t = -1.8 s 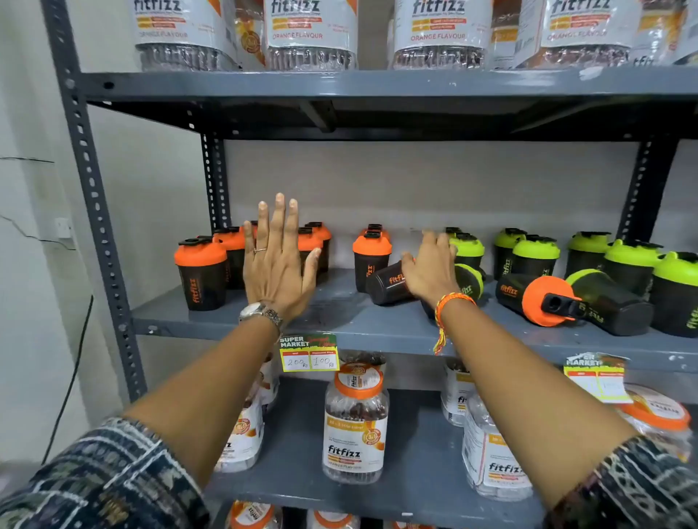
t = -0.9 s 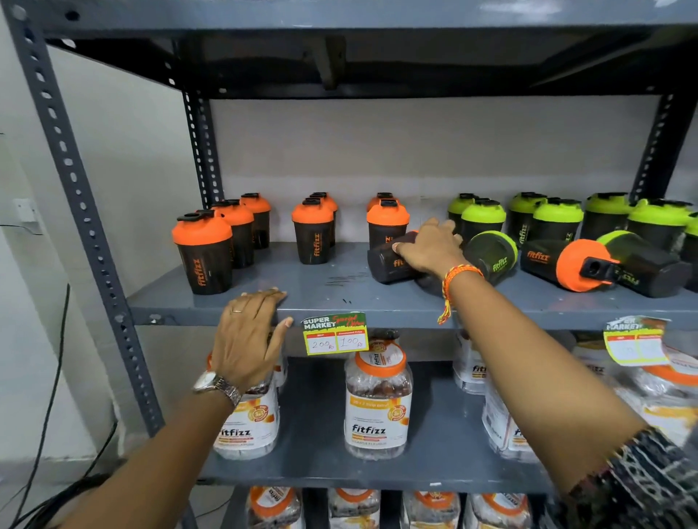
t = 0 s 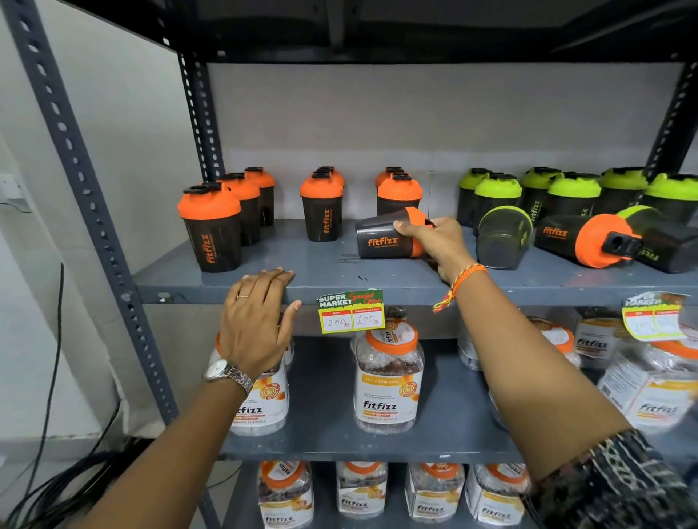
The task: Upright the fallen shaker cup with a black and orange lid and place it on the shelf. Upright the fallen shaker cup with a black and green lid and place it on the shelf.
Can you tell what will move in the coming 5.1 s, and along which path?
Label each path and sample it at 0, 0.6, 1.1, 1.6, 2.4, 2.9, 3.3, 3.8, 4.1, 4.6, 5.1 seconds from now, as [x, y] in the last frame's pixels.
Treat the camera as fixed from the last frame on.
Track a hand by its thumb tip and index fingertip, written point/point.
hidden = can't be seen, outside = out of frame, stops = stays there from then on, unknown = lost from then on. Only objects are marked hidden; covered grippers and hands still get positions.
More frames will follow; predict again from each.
black shaker cup with orange lid: [390, 236] [349, 215] [316, 226] stops
black shaker cup with green lid: [503, 237] [503, 237] [503, 237] [503, 237] [497, 240] [510, 234] [526, 220] [526, 222] stops
left hand: [293, 300]/[285, 277] [294, 300]/[286, 278] [295, 303]/[286, 278] [289, 301]/[287, 277] [460, 297]/[431, 262] [457, 305]/[432, 279] stops
right hand: [392, 222]/[415, 228] [328, 207]/[348, 173] [298, 225]/[313, 183] [306, 230]/[330, 178] [482, 216]/[521, 209] [498, 221]/[520, 198] [504, 232]/[544, 186] [500, 245]/[561, 197] [614, 232]/[673, 228] [578, 236]/[637, 227] [584, 224]/[624, 246]

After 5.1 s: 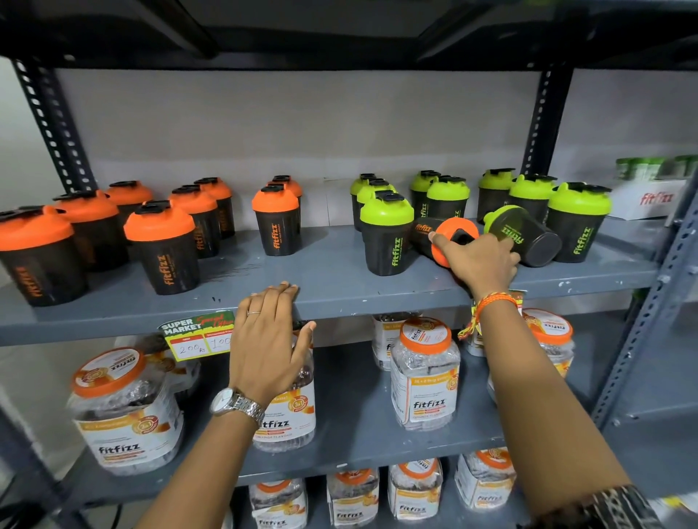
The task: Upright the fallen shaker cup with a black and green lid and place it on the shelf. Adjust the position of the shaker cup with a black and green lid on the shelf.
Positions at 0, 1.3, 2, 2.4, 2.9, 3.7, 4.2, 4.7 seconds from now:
black shaker cup with orange lid: [445, 239] [296, 238] [270, 241] stops
black shaker cup with green lid: [522, 235] [522, 235] [522, 235] [522, 235] [512, 232] [496, 240] [478, 226] [472, 230]
left hand: [308, 320]/[291, 294] [276, 337]/[256, 293] [278, 339]/[253, 293] [277, 336]/[254, 295] [381, 327]/[360, 282] [388, 328]/[373, 288] [383, 330]/[373, 288] [397, 274]/[358, 258]
right hand: [434, 229]/[480, 246] [288, 230]/[303, 190] [263, 228]/[261, 197] [275, 238]/[304, 193] [508, 219]/[525, 207] [486, 238]/[522, 216] [483, 240]/[481, 231] [483, 265]/[477, 225]

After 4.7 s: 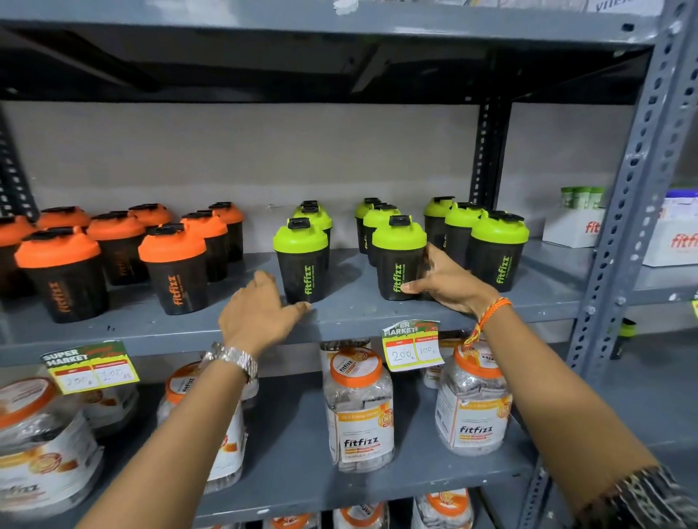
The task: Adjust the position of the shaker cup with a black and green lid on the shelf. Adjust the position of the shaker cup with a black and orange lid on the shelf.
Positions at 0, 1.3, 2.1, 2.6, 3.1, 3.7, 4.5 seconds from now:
black shaker cup with green lid: [301, 261] [317, 261] stops
left hand: [306, 303]/[271, 286] [320, 307]/[304, 273] [311, 345]/[285, 315] [289, 340]/[283, 306] [65, 318]/[13, 288] [82, 311]/[53, 288] [76, 312]/[50, 289]
right hand: [402, 294]/[401, 252] [402, 298]/[407, 264] [473, 279]/[535, 257] [475, 278]/[544, 259] [173, 311]/[222, 258] [156, 317]/[196, 275] [152, 313]/[197, 274]

